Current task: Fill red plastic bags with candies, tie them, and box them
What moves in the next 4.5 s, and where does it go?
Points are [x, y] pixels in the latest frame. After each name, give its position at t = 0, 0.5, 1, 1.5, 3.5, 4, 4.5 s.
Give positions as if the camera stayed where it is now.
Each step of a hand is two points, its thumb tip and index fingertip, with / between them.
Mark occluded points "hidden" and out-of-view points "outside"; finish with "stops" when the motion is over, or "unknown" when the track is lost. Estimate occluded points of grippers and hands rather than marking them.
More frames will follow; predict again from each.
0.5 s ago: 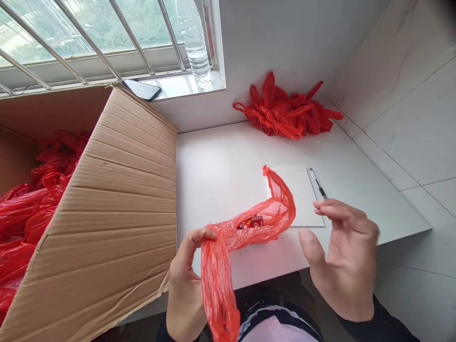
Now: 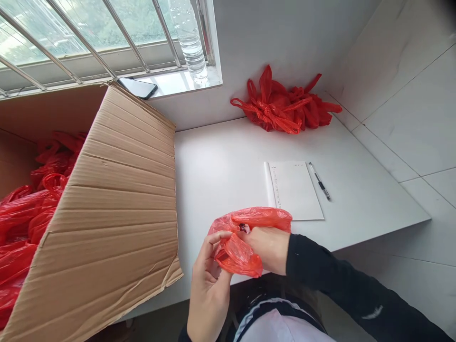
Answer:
red plastic bag of candies: [246, 237] [228, 234] [229, 240] [231, 238] [255, 223] [253, 219] [244, 235]
left hand: [239, 254]/[230, 239] [198, 241]/[201, 235] [199, 240]/[202, 233] [206, 241]/[210, 230] unknown

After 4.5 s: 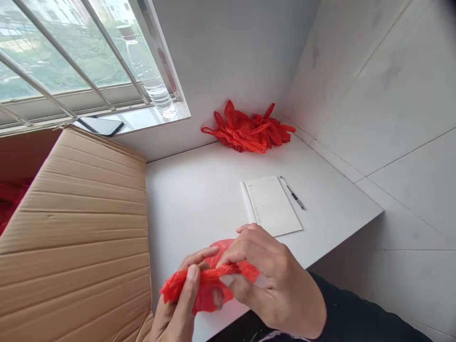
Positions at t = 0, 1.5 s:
red plastic bag of candies: [214, 278] [224, 272]
right hand: [227, 280]/[224, 280] [253, 235]/[251, 226]

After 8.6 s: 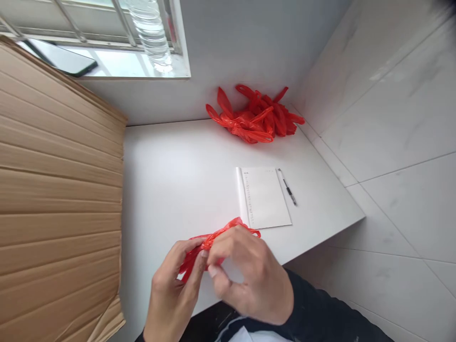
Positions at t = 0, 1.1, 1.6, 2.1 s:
red plastic bag of candies: [214, 243] [211, 256] stops
left hand: [206, 255]/[207, 245] [195, 266]/[197, 268] [208, 271]/[209, 265] [179, 266]/[181, 259]
right hand: [215, 263]/[210, 263] [229, 245]/[231, 250] [227, 247]/[226, 249] [247, 229]/[246, 233]

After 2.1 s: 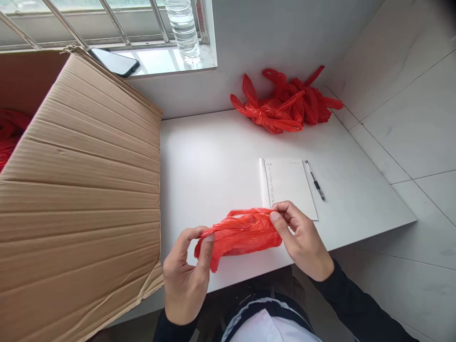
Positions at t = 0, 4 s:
red plastic bag of candies: [239, 235] [240, 275]
left hand: [210, 238]/[211, 233] [200, 273]/[203, 237]
right hand: [273, 214]/[271, 218] [243, 237]/[230, 232]

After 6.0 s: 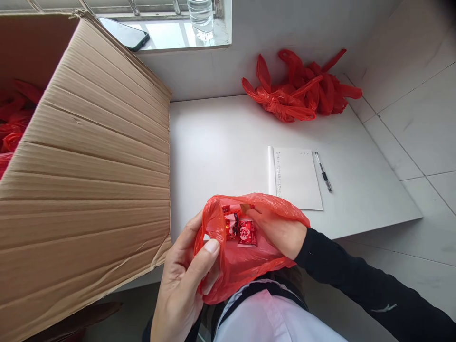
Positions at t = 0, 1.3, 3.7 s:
right hand: [256, 221]/[245, 218] [234, 214]/[233, 216] [249, 222]/[238, 213]

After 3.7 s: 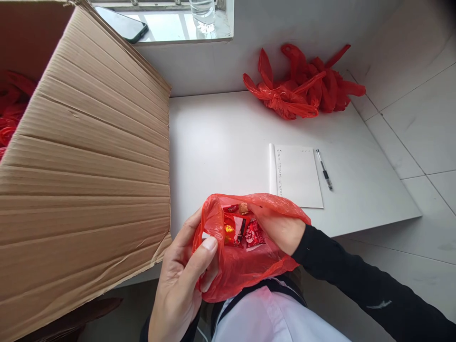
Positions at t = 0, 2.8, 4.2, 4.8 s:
red plastic bag of candies: [246, 245] [260, 250] [245, 226] [251, 223]
right hand: [249, 219]/[239, 210] [272, 239]/[263, 235] [277, 199]/[274, 206] [285, 186]/[278, 188]

